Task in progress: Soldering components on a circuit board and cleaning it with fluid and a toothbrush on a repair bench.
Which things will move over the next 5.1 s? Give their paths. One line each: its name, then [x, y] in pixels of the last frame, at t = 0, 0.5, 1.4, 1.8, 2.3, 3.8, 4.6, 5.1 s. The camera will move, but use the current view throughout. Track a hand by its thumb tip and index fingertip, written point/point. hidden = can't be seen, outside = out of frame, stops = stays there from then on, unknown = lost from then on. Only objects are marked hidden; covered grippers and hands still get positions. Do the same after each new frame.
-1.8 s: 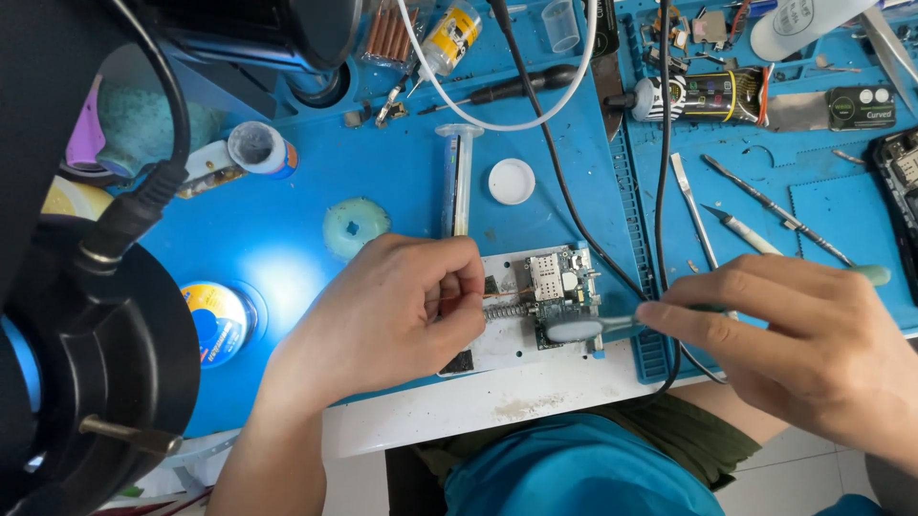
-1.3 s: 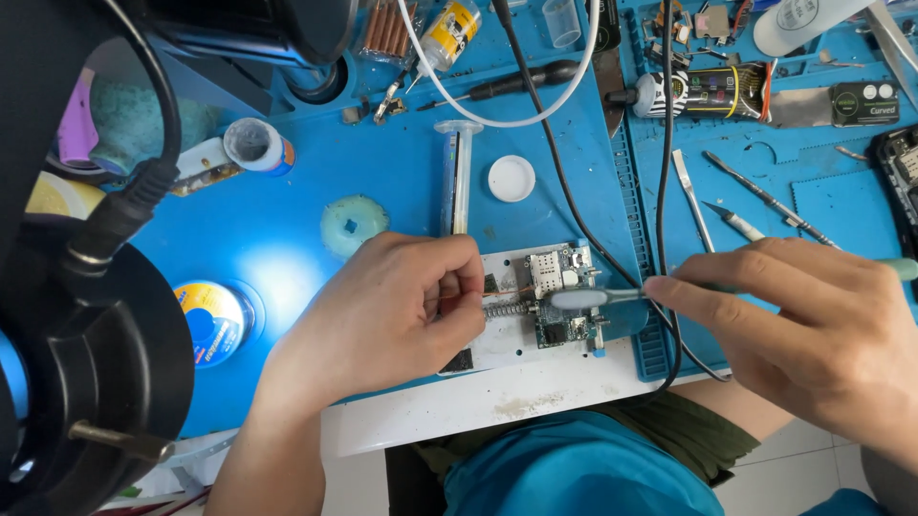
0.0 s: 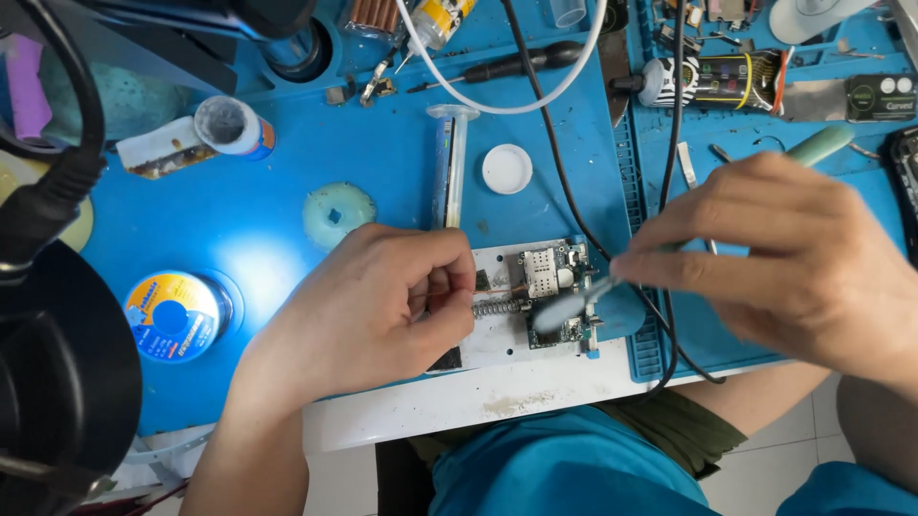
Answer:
green and grey toothbrush: [686, 236] [690, 203] [683, 212] [679, 216] [679, 224] [709, 229] [708, 219] [694, 233]
thin copper desoldering wick: [491, 292] [487, 289] [471, 237] [453, 223] [462, 206] [435, 79] [432, 66] [442, 52]
left hand: [466, 303]/[451, 323] [467, 299]/[456, 317] [462, 247]/[454, 256] [453, 239]/[450, 237] [457, 239]/[456, 234] [409, 137]/[429, 114] [423, 129]/[427, 104] [439, 118]/[439, 93]
right hand: [691, 225]/[626, 267] [689, 228]/[625, 240] [695, 222]/[622, 247] [694, 209]/[622, 249] [698, 235]/[630, 249] [691, 257]/[643, 273] [693, 243]/[647, 256] [691, 264]/[634, 273]

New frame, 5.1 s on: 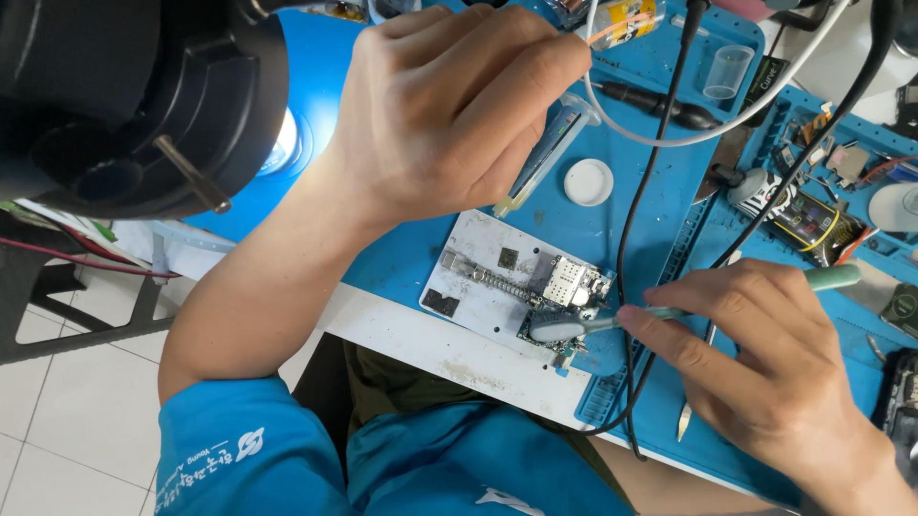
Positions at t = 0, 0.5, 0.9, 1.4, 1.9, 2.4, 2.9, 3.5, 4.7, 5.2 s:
green and grey toothbrush: [696, 305] [687, 285] [730, 284] [715, 296] [682, 286] [680, 293] [695, 288] [690, 296] [758, 294] [766, 284]
thin copper desoldering wick: [598, 36] [611, 63] [598, 42] [582, 129] [531, 233] [510, 226] [503, 285] [503, 272] [504, 273] [513, 266]
left hand: [558, 90]/[577, 66] [558, 117]/[584, 98] [559, 59]/[571, 58] [538, 148]/[550, 152] [520, 233]/[574, 225] [517, 233]/[524, 256] [497, 285]/[503, 293] [499, 266]/[487, 277] [492, 260]/[495, 271] [496, 248]/[480, 258]
right hand: [677, 328]/[628, 311] [687, 293]/[624, 297] [702, 292]/[662, 288] [701, 323]/[641, 305] [662, 316]/[617, 295] [650, 321]/[615, 300] [653, 316]/[628, 294] [659, 326]/[618, 299] [746, 298]/[720, 260] [720, 281]/[732, 249]

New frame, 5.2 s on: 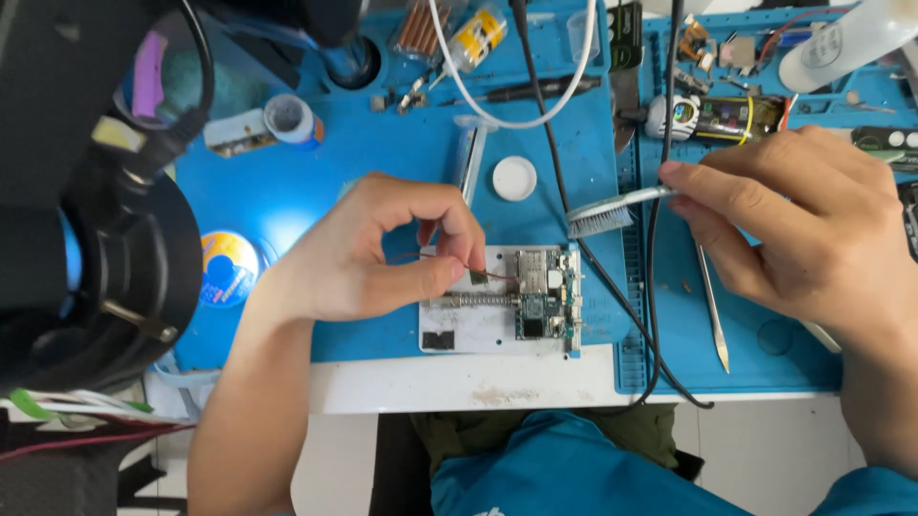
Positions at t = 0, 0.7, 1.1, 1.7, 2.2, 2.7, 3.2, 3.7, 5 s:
green and grey toothbrush: [717, 186] [722, 211] [689, 248] [661, 245] [672, 236] [662, 263] [674, 253] [691, 244] [712, 246]
thin copper desoldering wick: [479, 272] [474, 246] [482, 247] [472, 253] [482, 257] [484, 266] [484, 284] hidden [512, 367]
left hand: [458, 264]/[449, 278] [468, 243]/[466, 253] [469, 246]/[468, 253] [461, 252]/[463, 261] [466, 255]/[470, 262] [473, 263]/[475, 272] [471, 288]/[463, 299] [473, 340]/[463, 351] [503, 352]/[472, 370]
right hand: [678, 203]/[671, 172] [692, 238]/[669, 202] [654, 274]/[624, 246] [622, 262]/[611, 251] [638, 249]/[617, 239] [624, 296]/[610, 286] [630, 284]/[622, 261] [663, 278]/[642, 237] [689, 280]/[666, 226]

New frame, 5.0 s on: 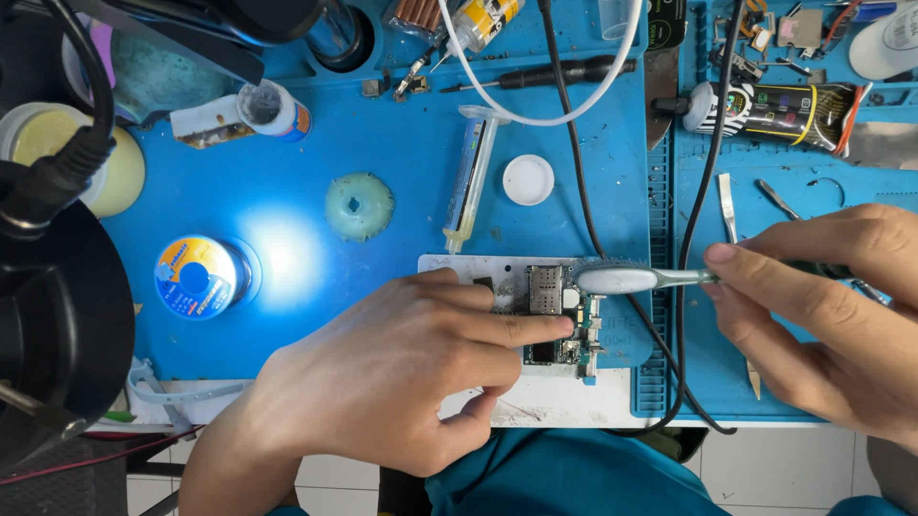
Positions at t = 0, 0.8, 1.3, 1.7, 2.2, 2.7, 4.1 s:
green and grey toothbrush: [760, 272] [757, 272] [743, 273] [736, 274] [714, 312] [714, 310] [722, 316]
thin copper desoldering wick: [519, 410] [521, 405] [504, 412] [502, 415] [495, 405] [495, 394] [508, 381]
left hand: [510, 394]/[473, 410] [505, 392]/[479, 404] [482, 398]/[454, 411] [483, 396]/[453, 416] [469, 396]/[471, 406] [463, 385]/[439, 393] [471, 375]/[465, 381]
right hand: [727, 307]/[706, 246] [718, 307]/[696, 251] [704, 308]/[680, 254] [700, 303]/[679, 256] [670, 359]/[645, 316] [653, 345]/[653, 322] [673, 353]/[651, 320]

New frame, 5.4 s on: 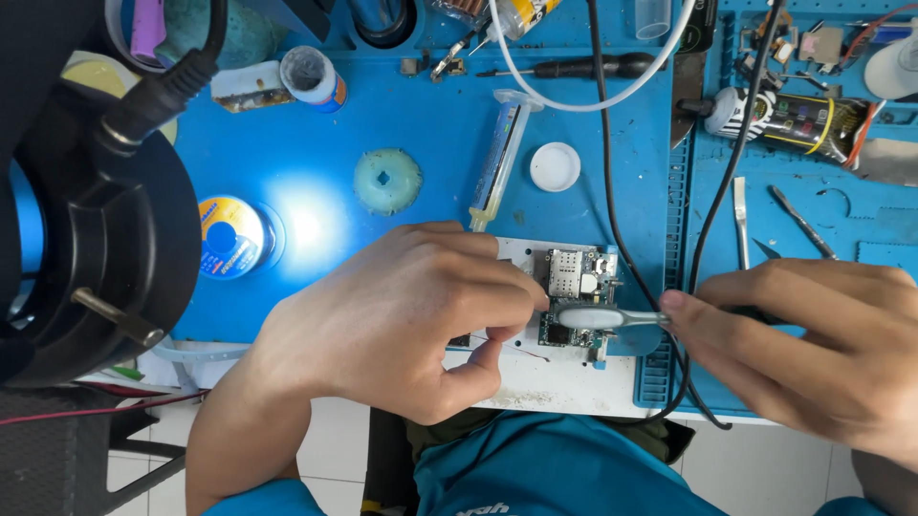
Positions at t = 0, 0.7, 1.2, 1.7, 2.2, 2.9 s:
green and grey toothbrush: [739, 312] [760, 320] [729, 332] [727, 304] [718, 312] [772, 326]
thin copper desoldering wick: [526, 351] [522, 301] [519, 270] [520, 280] [516, 269] [503, 269]
left hand: [490, 345]/[482, 349] [494, 298]/[490, 304] [505, 269]/[498, 272] [503, 271]/[493, 279] [501, 267]/[485, 279] [487, 265]/[478, 278]
right hand: [683, 343]/[682, 315] [692, 346]/[682, 311] [673, 356]/[659, 324] [677, 334]/[662, 306] [664, 337]/[646, 308] [723, 348]/[702, 296]

